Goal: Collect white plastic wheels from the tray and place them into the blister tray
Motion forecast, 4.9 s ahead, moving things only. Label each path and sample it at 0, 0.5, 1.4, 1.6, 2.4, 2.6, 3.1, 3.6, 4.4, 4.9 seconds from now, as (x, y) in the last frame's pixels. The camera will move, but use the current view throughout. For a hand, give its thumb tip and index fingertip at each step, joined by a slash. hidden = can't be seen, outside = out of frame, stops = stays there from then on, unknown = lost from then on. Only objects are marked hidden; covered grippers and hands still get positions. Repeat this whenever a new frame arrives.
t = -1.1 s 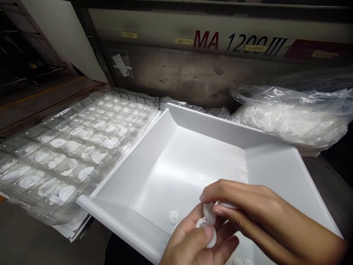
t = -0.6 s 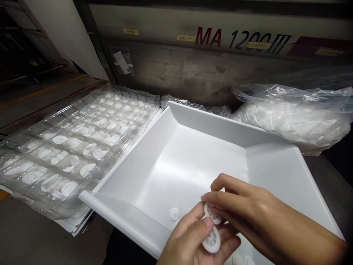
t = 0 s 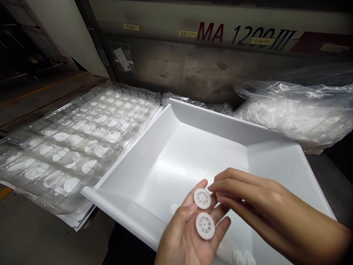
white plastic wheel: hidden (218, 192) (216, 201) (219, 204) (220, 207) (219, 206) (220, 207) (219, 208) stops
white plastic wheel: hidden hidden hidden (232, 172) (214, 188) (212, 186) (210, 187) (210, 188) stops
left hand: (195, 198)/(205, 181) (189, 198)/(198, 179) (189, 199)/(200, 180) (192, 201)/(204, 181) (195, 203)/(210, 180) (193, 202)/(208, 180) (191, 201)/(208, 181) (190, 204)/(209, 180) (189, 203)/(205, 177) (185, 201)/(204, 177)
right hand: (219, 198)/(209, 203) (215, 189)/(209, 197) (223, 181)/(212, 170) (221, 174)/(210, 170) (209, 173)/(199, 157) (212, 169)/(199, 157) (213, 179)/(198, 158) (219, 218)/(204, 163) (227, 246)/(204, 167) (215, 235)/(200, 165)

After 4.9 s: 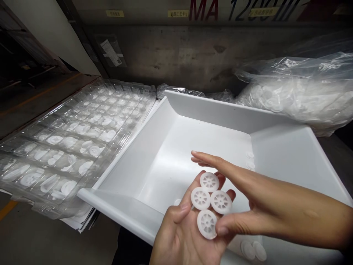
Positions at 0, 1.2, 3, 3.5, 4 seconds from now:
white plastic wheel: (207, 224) (200, 220) (213, 185) (233, 180) (245, 198)
white plastic wheel: (201, 198) (192, 195) (203, 179) (209, 178) (210, 184)
white plastic wheel: (221, 202) (211, 196) (217, 180) (222, 168) (224, 174)
white plastic wheel: (210, 182) (199, 177) (209, 170) (214, 167) (213, 170)
left hand: (186, 196)/(205, 170) (168, 190)/(195, 168) (193, 191)/(210, 180) (233, 216)/(224, 169) (203, 197)/(236, 188)
right hand: (221, 232)/(200, 157) (260, 179)/(235, 113) (208, 158)/(198, 168) (219, 149)/(202, 160) (237, 149)/(197, 150)

